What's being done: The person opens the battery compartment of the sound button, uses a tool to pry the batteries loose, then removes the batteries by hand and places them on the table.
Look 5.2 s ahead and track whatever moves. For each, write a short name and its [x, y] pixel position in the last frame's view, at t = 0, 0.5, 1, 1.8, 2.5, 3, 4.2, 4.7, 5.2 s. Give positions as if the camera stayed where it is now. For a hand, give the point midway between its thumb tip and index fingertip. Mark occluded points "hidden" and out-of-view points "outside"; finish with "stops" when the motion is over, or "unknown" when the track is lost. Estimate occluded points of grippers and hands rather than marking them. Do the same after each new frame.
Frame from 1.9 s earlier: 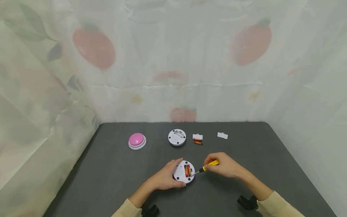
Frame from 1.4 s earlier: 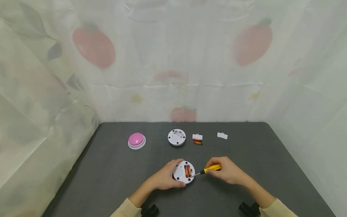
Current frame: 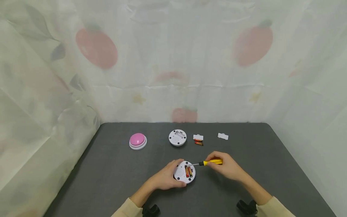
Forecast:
yellow-handled screwdriver: [208, 163] [204, 161] [203, 161] [203, 161] [216, 158] [229, 153] [261, 140] [266, 141] [263, 146]
right hand: [203, 165] [199, 163] [198, 163] [200, 161] [214, 160] [228, 155] [260, 141] [266, 143] [264, 147]

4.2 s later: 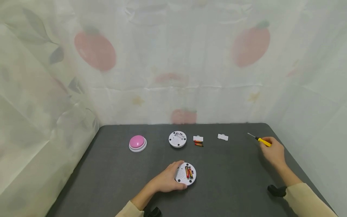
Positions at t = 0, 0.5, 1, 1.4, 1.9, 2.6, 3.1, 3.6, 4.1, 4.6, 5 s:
yellow-handled screwdriver: [261, 140] [266, 142] [263, 146] stops
right hand: [260, 141] [266, 143] [264, 148] [261, 148] [261, 145] [245, 143] [231, 145] [219, 151] [203, 163] [191, 173] [189, 177]

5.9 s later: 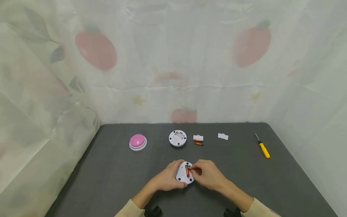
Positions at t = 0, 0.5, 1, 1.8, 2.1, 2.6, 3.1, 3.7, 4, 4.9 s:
red and black battery: [193, 169] [195, 166] [206, 155] [220, 136] [222, 134] [224, 136] [226, 139] stops
right hand: [188, 172] [195, 168] [207, 157] [220, 139] [223, 136] [225, 137] [226, 141] [227, 138] [225, 135] [205, 146]

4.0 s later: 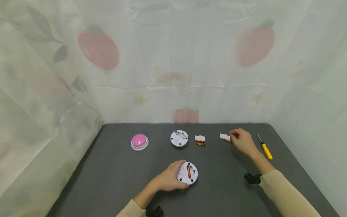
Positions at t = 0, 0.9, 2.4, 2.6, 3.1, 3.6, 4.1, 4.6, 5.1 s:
red and black battery: [189, 171] [189, 171] [189, 172] [189, 172] [192, 172] [199, 166] [211, 153] [221, 142] [229, 138]
right hand: [227, 136] [207, 147] [183, 169] [183, 170] [189, 171] [198, 166] [211, 154] [222, 144] [229, 140]

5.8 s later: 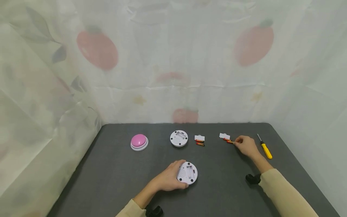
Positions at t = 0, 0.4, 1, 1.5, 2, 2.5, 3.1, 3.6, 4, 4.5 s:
round sound button with white underside: [187, 173] [187, 174] [187, 173] [190, 174] [195, 172] [217, 168] [228, 167] [238, 162] [243, 154] [244, 147]
left hand: [183, 174] [183, 174] [183, 174] [182, 174] [188, 173] [208, 168] [219, 167] [229, 162] [233, 154] [233, 147]
right hand: [231, 144] [231, 143] [213, 159] [194, 175] [197, 175] [217, 170] [226, 168] [236, 164] [241, 156] [243, 148]

